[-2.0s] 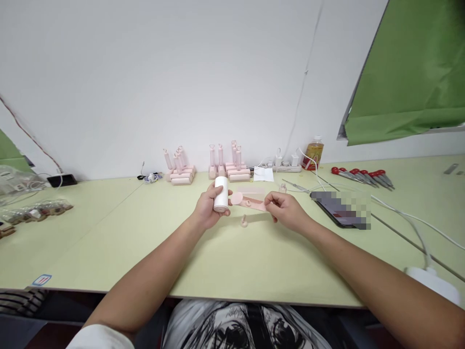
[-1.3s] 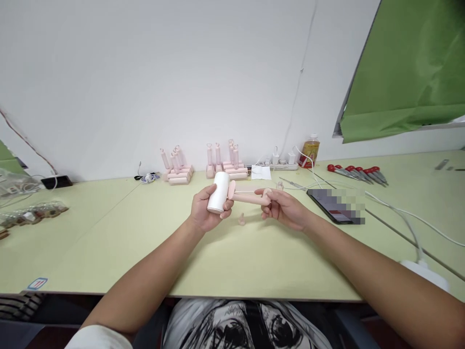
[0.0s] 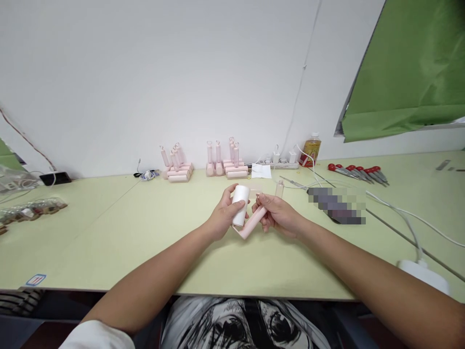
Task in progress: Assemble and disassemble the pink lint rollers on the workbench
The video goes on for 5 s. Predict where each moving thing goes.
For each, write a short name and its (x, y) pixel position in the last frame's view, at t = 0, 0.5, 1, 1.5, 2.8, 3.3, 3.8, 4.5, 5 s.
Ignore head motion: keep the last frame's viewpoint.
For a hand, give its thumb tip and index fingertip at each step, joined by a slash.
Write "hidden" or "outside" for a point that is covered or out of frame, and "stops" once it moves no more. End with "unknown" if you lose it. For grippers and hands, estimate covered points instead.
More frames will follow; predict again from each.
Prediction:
white adhesive roll: (240, 205) (245, 203) (251, 215) (250, 218) (240, 210) (247, 205) (240, 201) (217, 200) (208, 206)
pink roller frame: (252, 223) (253, 217) (259, 216) (256, 223) (247, 217) (256, 207) (250, 205) (219, 208) (206, 214)
left hand: (247, 200)/(238, 185) (245, 221)/(248, 188) (246, 227)/(263, 203) (256, 229)/(254, 215) (250, 219)/(236, 212) (250, 215)/(247, 199) (246, 207)/(240, 193) (221, 201)/(212, 202) (252, 215)/(247, 207)
right hand: (257, 195)/(256, 207) (260, 197)/(251, 205) (263, 199)/(250, 212) (255, 216)/(255, 222) (249, 209)/(245, 209) (249, 211)/(244, 198) (249, 209)/(244, 194) (278, 190)/(279, 183) (268, 186)/(272, 188)

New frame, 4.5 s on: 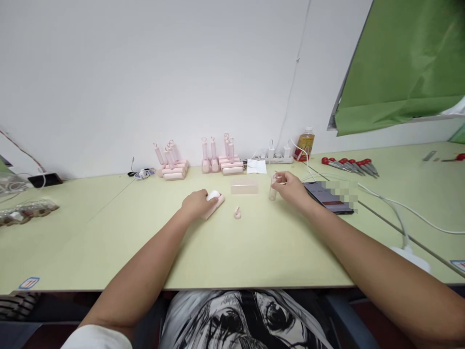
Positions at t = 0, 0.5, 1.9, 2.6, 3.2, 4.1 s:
white adhesive roll: (213, 196) (203, 203) (203, 203) (203, 203) (213, 197) (223, 195)
pink roller frame: (216, 205) (202, 210) (202, 210) (202, 210) (219, 201) (232, 200)
clear handle tube: (273, 188) (266, 185) (246, 204) (241, 205) (257, 197) (245, 205)
pink heart-loop cap: (238, 213) hidden (232, 199) (233, 198) (255, 216) hidden
left hand: (217, 198)/(208, 199) (248, 210)/(243, 202) (233, 188)/(230, 198) (234, 192)/(233, 199) (220, 206)/(211, 198) (232, 193)/(231, 190)
right hand: (273, 185)/(274, 178) (264, 181)/(267, 182) (244, 211)/(240, 201) (242, 210)/(237, 205) (252, 194)/(257, 198) (241, 212)/(243, 214)

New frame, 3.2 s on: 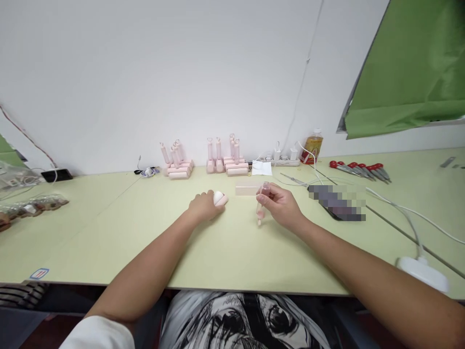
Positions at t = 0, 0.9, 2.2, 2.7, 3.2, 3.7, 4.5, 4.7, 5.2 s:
white adhesive roll: (217, 198) (227, 196) (234, 200) (235, 201) (235, 202) (230, 196) (227, 168) (232, 164) (236, 169)
pink roller frame: (222, 202) (236, 201) (241, 204) (243, 203) (242, 207) (237, 201) (227, 178) (231, 172) (234, 179)
clear handle tube: (262, 199) (249, 206) (251, 209) (251, 209) (250, 211) (249, 203) (233, 198) (230, 197) (229, 192)
pink heart-loop cap: (259, 218) hidden hidden hidden hidden hidden (236, 216) (227, 221) hidden
left hand: (224, 207)/(215, 198) (237, 194)/(236, 191) (244, 203)/(240, 195) (242, 209)/(241, 203) (244, 211)/(242, 207) (239, 203)/(235, 197) (242, 194)/(238, 192) (239, 192)/(233, 194) (236, 195)/(229, 192)
right hand: (256, 195)/(262, 201) (245, 214)/(247, 216) (246, 215)/(248, 217) (246, 214)/(248, 216) (245, 217)/(250, 219) (250, 202)/(248, 205) (246, 203)/(246, 203) (257, 197)/(257, 183) (256, 201)/(256, 187)

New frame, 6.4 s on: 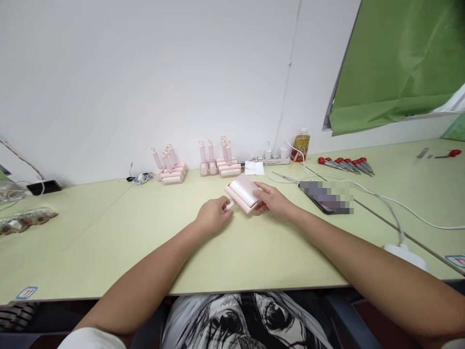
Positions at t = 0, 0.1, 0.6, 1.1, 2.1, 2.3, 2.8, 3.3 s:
white adhesive roll: (244, 192) (244, 192) (245, 188) (244, 190) (238, 199) (220, 194) (187, 175) (188, 172)
pink roller frame: (238, 200) (238, 200) (238, 196) (237, 195) (232, 200) (215, 196) (187, 171) (188, 168)
clear handle tube: (230, 207) (230, 206) (229, 203) (228, 202) (218, 196) (206, 179) (185, 157) (183, 155)
pink heart-loop cap: hidden hidden hidden hidden (203, 192) (196, 165) (183, 148) (181, 147)
translucent roller cover: (247, 186) (247, 187) (246, 183) (245, 186) (237, 198) (218, 193) (187, 175) (189, 170)
left hand: (231, 212)/(228, 210) (231, 212)/(228, 210) (230, 209)/(230, 202) (228, 206)/(231, 197) (232, 197)/(230, 196) (212, 184)/(211, 185) (188, 168)/(187, 166) (188, 165)/(185, 163)
right hand: (252, 192)/(248, 184) (253, 192)/(248, 184) (254, 192)/(248, 176) (252, 200)/(245, 179) (243, 201)/(238, 211) (240, 212)/(236, 209) (240, 218)/(235, 217) (241, 225)/(235, 222)

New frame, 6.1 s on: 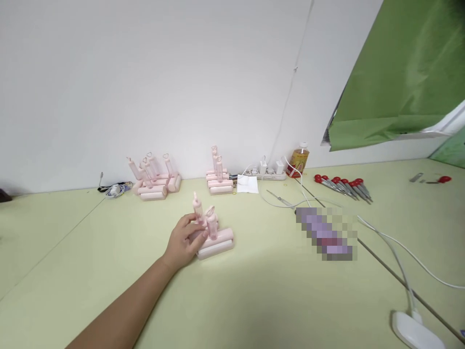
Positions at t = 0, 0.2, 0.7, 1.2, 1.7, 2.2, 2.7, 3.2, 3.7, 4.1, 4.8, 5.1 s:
pink lint roller: (215, 239) (215, 241) (215, 239) (217, 236) (216, 238) (218, 238) (235, 229) (232, 228) (259, 206) (265, 199) (235, 226) (233, 229)
pink lint roller: (201, 222) (203, 223) (204, 218) (204, 219) (206, 219) (206, 221) (199, 220) (189, 216) (189, 216) (189, 216) (192, 215) (193, 214)
translucent roller cover: (217, 249) (218, 249) (217, 248) (219, 245) (215, 245) (217, 246) (232, 240) (225, 236) (209, 237) (240, 206) (233, 207) (233, 207)
translucent roller cover: hidden hidden (213, 220) (208, 221) (203, 223) (204, 232) (197, 232) (187, 230) (187, 230) (187, 230) (191, 226) (191, 224)
white adhesive roll: hidden hidden hidden hidden hidden hidden (198, 229) (188, 227) stops
left hand: (204, 232)/(208, 230) (204, 235)/(208, 233) (203, 234)/(209, 231) (212, 236)/(212, 231) (213, 242)/(215, 231) (215, 246)/(217, 231) (188, 229)/(188, 230) (203, 232)/(198, 218) (213, 234)/(213, 222) (238, 211)/(237, 200) (190, 224)/(182, 205) (191, 224)/(186, 212)

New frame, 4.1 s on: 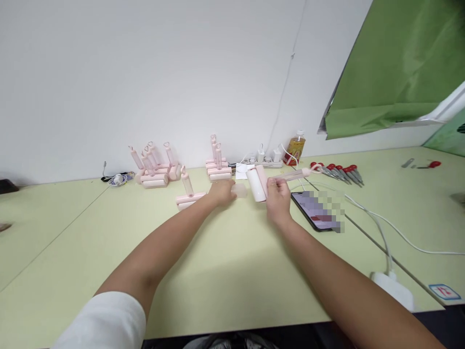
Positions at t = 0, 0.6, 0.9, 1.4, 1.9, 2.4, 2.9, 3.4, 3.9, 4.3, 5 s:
pink lint roller: (262, 181) (232, 207) stops
pink lint roller: (190, 198) (193, 198) (194, 197) (213, 220) (238, 196) (212, 218) (190, 239) (197, 252) (209, 244) (213, 239) (217, 242)
translucent roller cover: (190, 206) (193, 207) (192, 206) (199, 224) (186, 194) (203, 192) (200, 195) stops
white adhesive roll: (190, 204) (192, 205) (191, 204) (197, 224) (225, 194) (204, 212) (181, 228) (192, 237) (203, 228) (206, 219) (199, 220)
left hand: (237, 196)/(236, 186) (192, 207)/(183, 191) (192, 207)/(187, 197) (202, 217)/(191, 187) (192, 194)/(186, 186) (198, 194)/(199, 185) (197, 231)/(206, 224) (205, 248)/(215, 236) (213, 236)/(219, 227) (213, 222)/(214, 213) (202, 231)/(206, 212)
right hand: (270, 178)/(270, 182) (236, 212)/(233, 209) (238, 224)/(227, 222) (230, 212)/(226, 206) (257, 190)/(251, 194) (218, 241)/(212, 238) (222, 229)/(218, 226) (212, 244)/(220, 235) (221, 235)/(227, 225) (225, 227)/(228, 224) (222, 223)/(219, 207)

